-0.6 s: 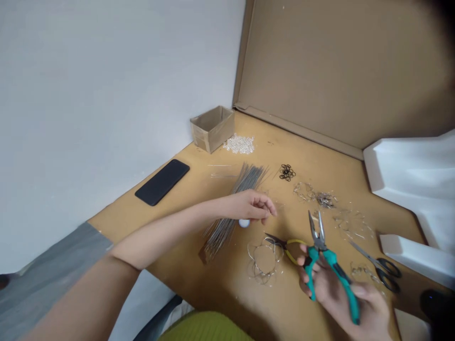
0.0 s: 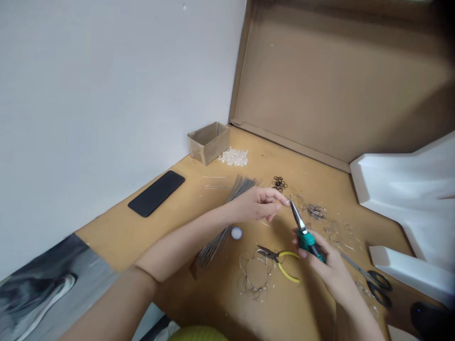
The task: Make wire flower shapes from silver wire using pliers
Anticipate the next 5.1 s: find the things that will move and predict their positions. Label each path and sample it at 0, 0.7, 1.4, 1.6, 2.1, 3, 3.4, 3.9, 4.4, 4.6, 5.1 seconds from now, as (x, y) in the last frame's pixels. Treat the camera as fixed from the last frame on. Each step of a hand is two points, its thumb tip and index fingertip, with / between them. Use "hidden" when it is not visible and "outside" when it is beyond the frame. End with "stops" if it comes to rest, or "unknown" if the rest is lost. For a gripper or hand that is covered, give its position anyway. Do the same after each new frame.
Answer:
green-handled needle-nose pliers: (306, 237) (306, 234) (315, 223) (307, 234) (302, 233) (301, 232) (309, 234) (307, 231) (303, 233) (302, 233) (302, 239)
thin silver wire piece: (284, 203) (281, 206) (280, 193) (280, 197) (281, 200) (280, 202) (280, 195) (279, 191) (283, 192) (284, 193) (276, 193)
left hand: (281, 208)/(290, 208) (276, 210)/(286, 207) (273, 197)/(281, 195) (274, 198)/(281, 200) (276, 201)/(284, 206) (274, 204)/(283, 206) (274, 198)/(280, 202) (274, 182)/(270, 185) (270, 180)/(270, 185) (272, 183)/(272, 187) (274, 184)/(273, 185)
right hand: (300, 247)/(296, 233) (300, 242)/(301, 230) (309, 234)/(311, 217) (302, 242)/(296, 228) (298, 247)/(288, 231) (297, 245)/(293, 230) (302, 245)/(301, 230) (300, 242)/(298, 228) (296, 241)/(289, 226) (295, 241)/(288, 226) (302, 247)/(300, 232)

